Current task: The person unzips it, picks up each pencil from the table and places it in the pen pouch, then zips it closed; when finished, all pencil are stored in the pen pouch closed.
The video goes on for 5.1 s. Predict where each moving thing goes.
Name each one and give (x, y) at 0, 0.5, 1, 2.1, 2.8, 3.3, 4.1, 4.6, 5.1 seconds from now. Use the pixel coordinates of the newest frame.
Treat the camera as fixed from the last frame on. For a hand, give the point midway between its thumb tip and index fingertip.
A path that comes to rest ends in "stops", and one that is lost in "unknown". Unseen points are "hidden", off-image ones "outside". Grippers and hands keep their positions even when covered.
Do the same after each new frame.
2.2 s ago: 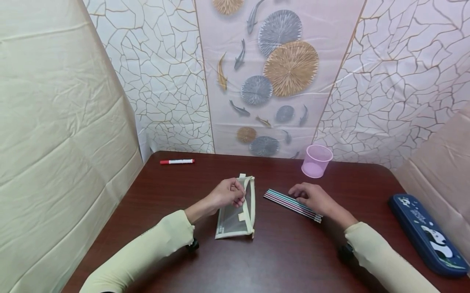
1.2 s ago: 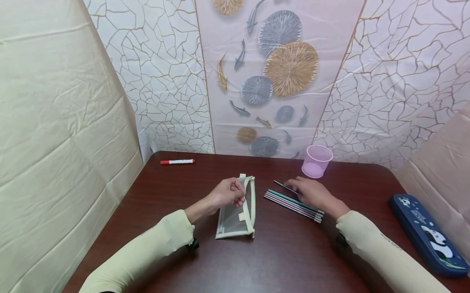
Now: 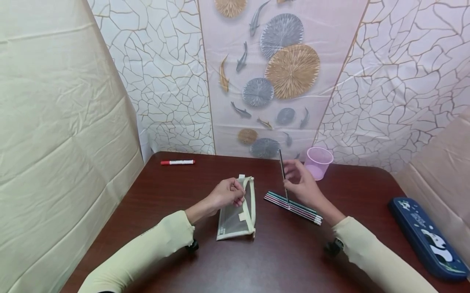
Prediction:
dark green striped pencil: (284, 180) (267, 186) (258, 194) (251, 195) hidden hidden hidden hidden hidden
right hand: (287, 173) (272, 178) (263, 190) (257, 194) (266, 187) (293, 177) (305, 185) (299, 190) (296, 196)

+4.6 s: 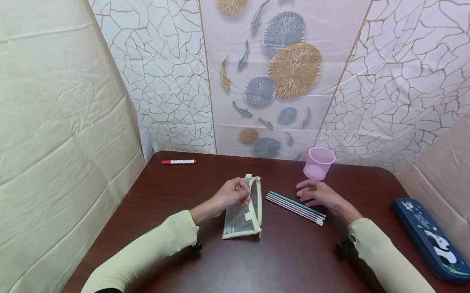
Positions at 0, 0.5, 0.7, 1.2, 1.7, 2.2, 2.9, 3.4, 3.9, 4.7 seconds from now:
teal striped pencil: (298, 203) (298, 203) (298, 203) (299, 202) (299, 202) (300, 198) (281, 190) (268, 194) (259, 196) (254, 197)
right hand: (301, 190) (298, 196) (297, 198) (297, 198) (297, 199) (297, 194) (285, 182) (272, 193) (263, 196) (261, 196)

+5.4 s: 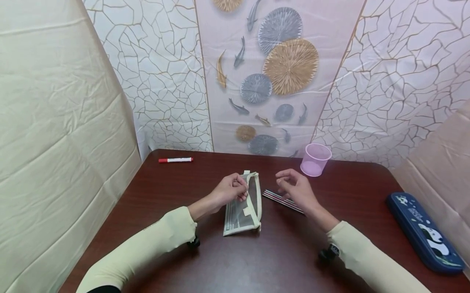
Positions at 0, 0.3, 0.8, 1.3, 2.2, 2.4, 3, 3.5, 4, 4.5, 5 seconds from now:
green striped pencil: (291, 201) (291, 201) (291, 201) (291, 201) (298, 200) (300, 200) (302, 200) (302, 199) (301, 198) (294, 182) (275, 184)
right hand: (281, 178) (295, 175) (299, 185) (293, 192) (293, 196) (294, 195) (294, 196) (293, 194) (293, 194) (288, 179) (275, 178)

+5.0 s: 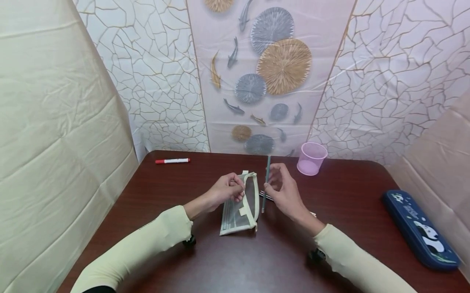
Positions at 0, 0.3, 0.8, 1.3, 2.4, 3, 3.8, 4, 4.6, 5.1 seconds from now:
mesh pen pouch with cream trim: (241, 207) (238, 207) (237, 206) (235, 207) (238, 203) (236, 199) stops
green striped pencil: (266, 184) (260, 187) (252, 193) (248, 195) (237, 189) stops
left hand: (248, 187) (247, 187) (245, 186) (245, 187) (240, 183) (231, 180) stops
right hand: (270, 177) (266, 180) (257, 188) (253, 189) (265, 185) (292, 186) (290, 197) stops

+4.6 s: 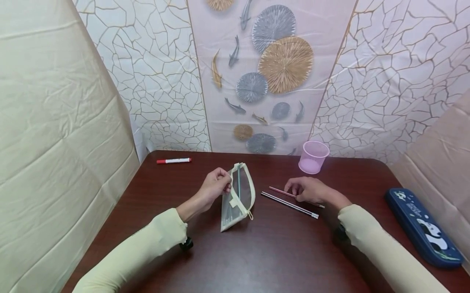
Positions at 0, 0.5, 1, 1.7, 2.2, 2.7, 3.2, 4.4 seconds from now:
pink striped pencil: (296, 197) (297, 196) (291, 187) (268, 180) (254, 184) (249, 187) (245, 190) hidden
right hand: (295, 195) (295, 195) (290, 183) (271, 170) (258, 179) (254, 185) (250, 187) (288, 181)

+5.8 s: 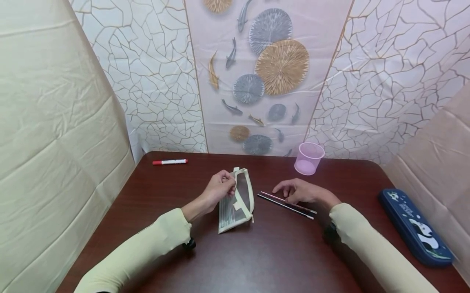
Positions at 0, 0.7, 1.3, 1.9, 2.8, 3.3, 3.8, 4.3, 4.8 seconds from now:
pink striped pencil: (289, 202) (290, 201) (288, 199) (285, 189) (252, 179) (249, 185) (243, 189) stops
right hand: (285, 197) (285, 196) (283, 197) (282, 188) (252, 172) (252, 179) (247, 185) stops

